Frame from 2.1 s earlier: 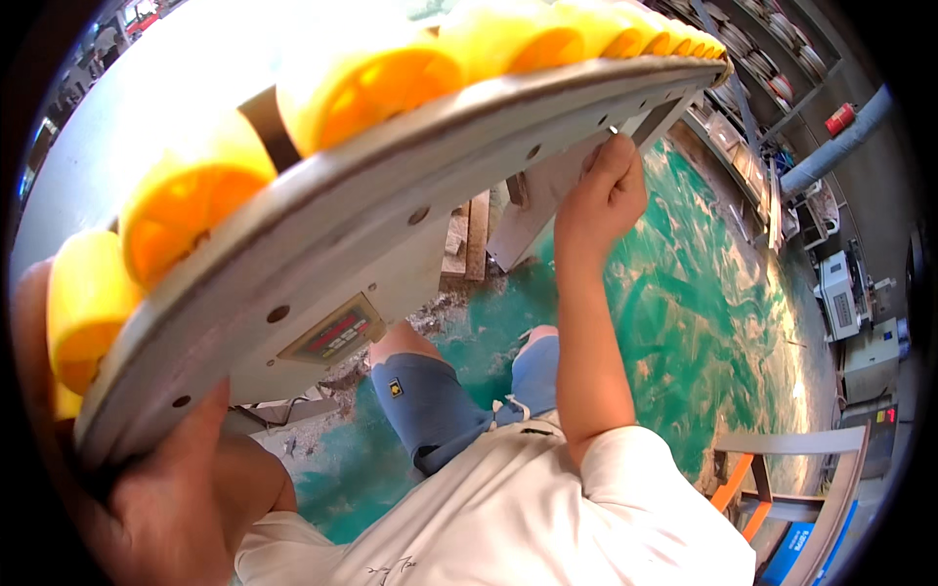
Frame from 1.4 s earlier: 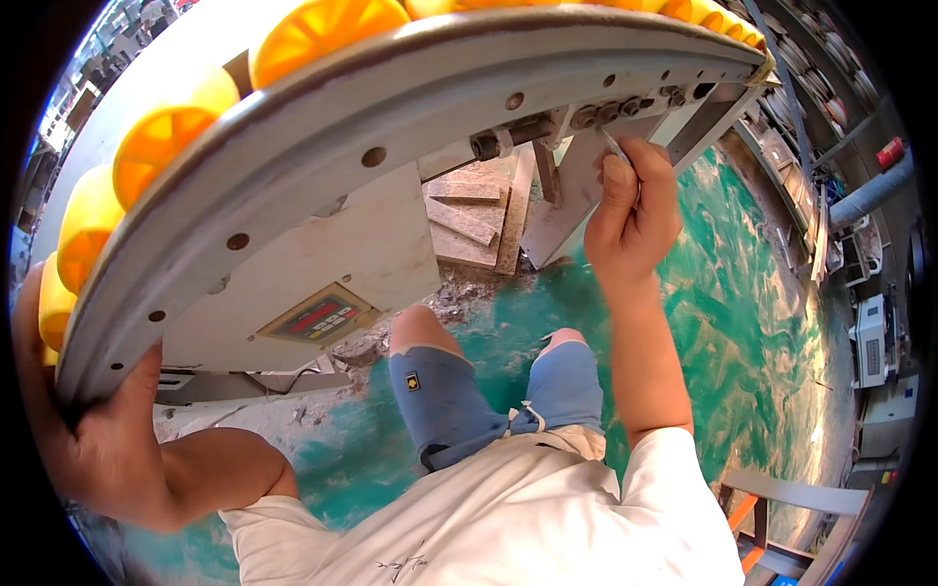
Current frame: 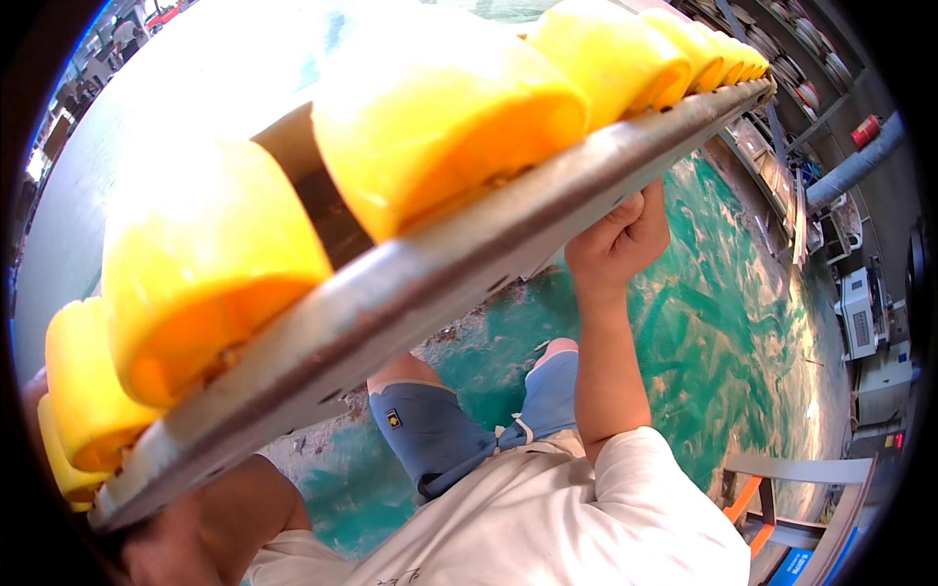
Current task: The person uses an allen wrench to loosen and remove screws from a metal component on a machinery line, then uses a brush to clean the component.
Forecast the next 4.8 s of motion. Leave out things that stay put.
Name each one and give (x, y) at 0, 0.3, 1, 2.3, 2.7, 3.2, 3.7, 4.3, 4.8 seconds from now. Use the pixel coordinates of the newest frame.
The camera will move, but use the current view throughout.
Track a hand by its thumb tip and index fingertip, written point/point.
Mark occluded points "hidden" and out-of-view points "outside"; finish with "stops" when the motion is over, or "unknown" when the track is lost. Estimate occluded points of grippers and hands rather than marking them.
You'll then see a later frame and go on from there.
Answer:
silver allen wrench: hidden hidden (580, 181) (516, 340) (637, 209) (692, 118) (697, 111) (645, 199) (574, 311)
left hand: (135, 414)/(53, 396) (151, 382)/(58, 322) unknown
right hand: (625, 172)/(611, 192) (633, 182)/(617, 204) (582, 196)/(582, 207) (515, 341)/(518, 347) (639, 219)/(633, 217) (697, 130)/(685, 118) (697, 115)/(694, 111) (646, 208)/(647, 208) (570, 317)/(568, 322)

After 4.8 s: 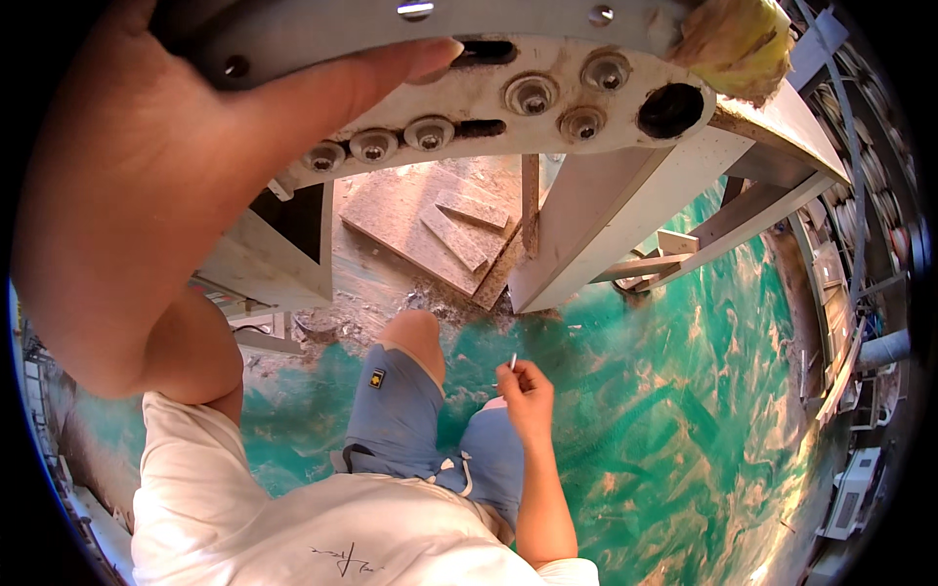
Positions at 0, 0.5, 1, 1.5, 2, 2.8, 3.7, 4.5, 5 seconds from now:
silver allen wrench: (513, 362) (545, 408) (616, 374) hidden (879, 386) hidden outside outside outside
left hand: (308, 129)/outside (259, 87)/outside (228, 119)/outside (368, 134)/outside (819, 176)/(804, 145) (711, 38)/(698, 28) outside outside outside
right hand: (504, 367)/(502, 371) (563, 411)/(552, 412) (632, 382)/(619, 376) unknown

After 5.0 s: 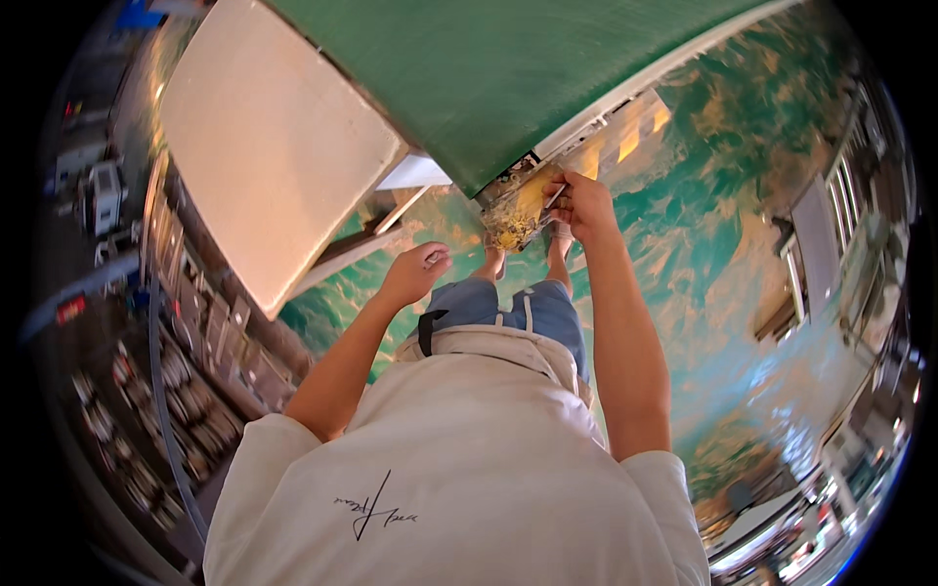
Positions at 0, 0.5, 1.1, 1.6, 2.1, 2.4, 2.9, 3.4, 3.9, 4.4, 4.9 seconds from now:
silver allen wrench: (555, 198) (552, 177) (554, 163) (555, 160) (556, 157) (549, 160) (555, 175) (553, 178) (535, 195) (564, 186) hidden
left hand: (447, 261)/(443, 248) (510, 236)/(506, 242) (566, 175)/(547, 184) (574, 172)/(552, 182) (567, 162)/(547, 178) (561, 163)/(543, 181) (549, 181)/(534, 215) (532, 207)/(499, 212) (529, 212)/(505, 215) (579, 196)/(573, 189) (607, 173)/(596, 170)
right hand: (568, 169)/(555, 178) (555, 169)/(545, 175) (555, 176)/(553, 185) (551, 183)/(554, 182) (553, 181)/(554, 176) (553, 184)/(553, 177) (561, 190)/(556, 169) (555, 183)/(563, 172) (556, 172)/(558, 176) (565, 191)/(555, 201) (565, 190)/(572, 175)

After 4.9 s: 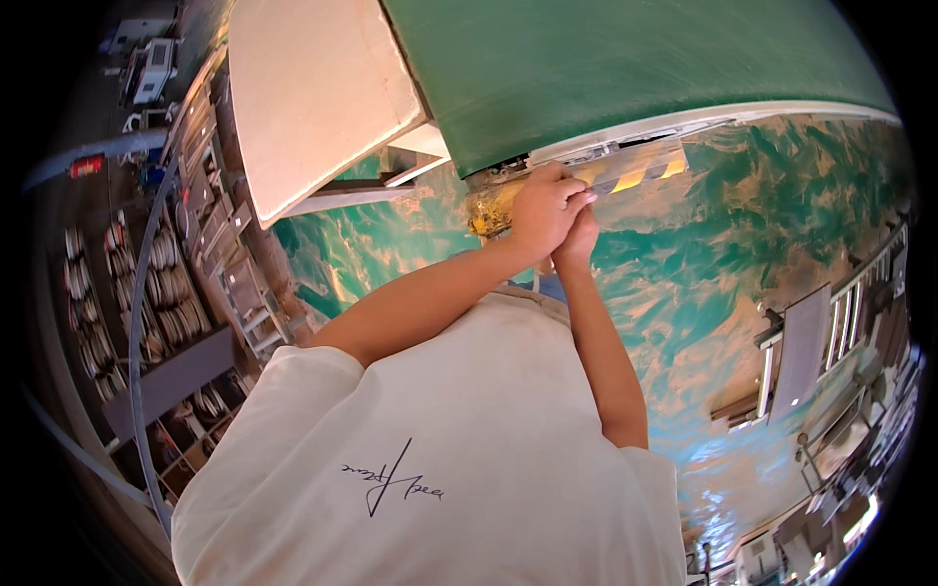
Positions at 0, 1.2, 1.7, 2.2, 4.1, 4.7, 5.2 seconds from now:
left hand: (591, 197)/(583, 191) (584, 192)/(581, 190) (599, 182)/(586, 185) (512, 201)/(498, 193) (554, 197)/(548, 211) (552, 190)/(542, 209) (552, 188)/(545, 203)
right hand: (553, 201)/(565, 190) (568, 189)/(562, 188) (569, 184)/(569, 179) (550, 201)/(555, 187) (567, 219)/(555, 220) stops

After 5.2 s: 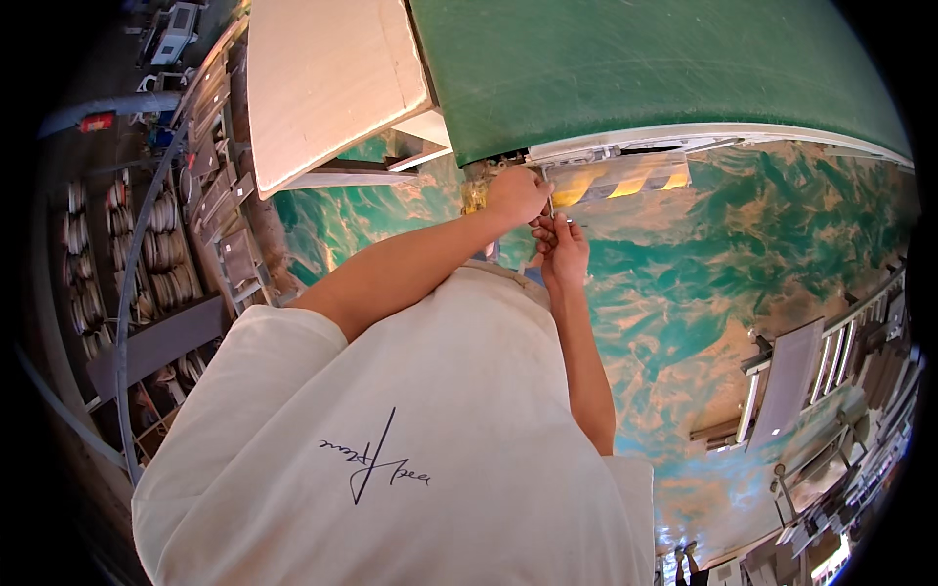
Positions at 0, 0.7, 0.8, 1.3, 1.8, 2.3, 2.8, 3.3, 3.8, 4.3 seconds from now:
left hand: (550, 187)/(541, 200) (551, 186)/(540, 201) (553, 185)/(539, 201) (558, 188)/(549, 207) (557, 186)/(542, 205) (561, 187)/(547, 206) (560, 187)/(551, 204) (561, 186)/(558, 204) (566, 194)/(549, 210) (561, 190)/(558, 209)

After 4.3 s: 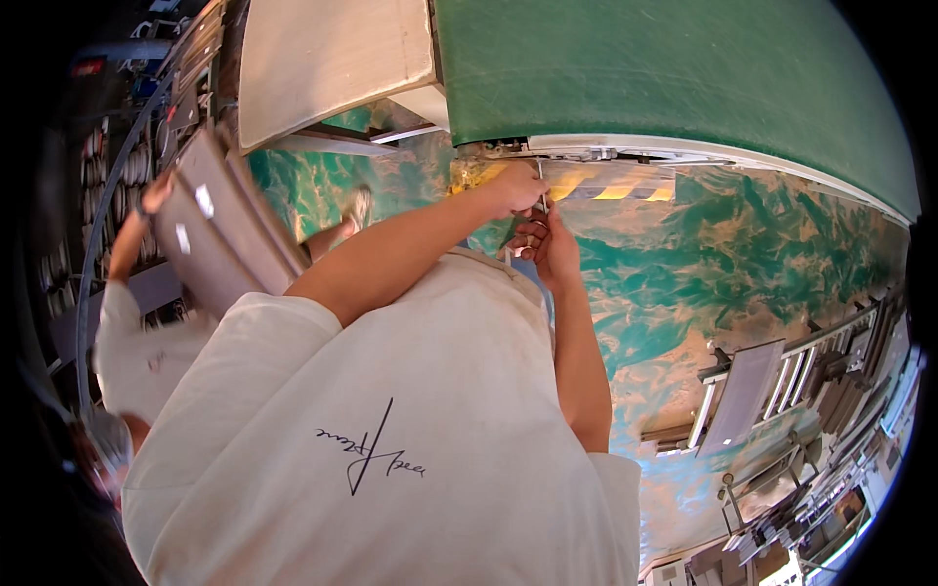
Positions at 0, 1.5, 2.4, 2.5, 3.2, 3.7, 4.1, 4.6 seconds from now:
right hand: (554, 207)/(529, 208) (548, 208)/(524, 216) (551, 209)/(533, 211) (546, 207)/(525, 211) (556, 211)/(531, 215) (540, 216)/(539, 210) (544, 210)/(545, 200) (549, 210)/(552, 202)

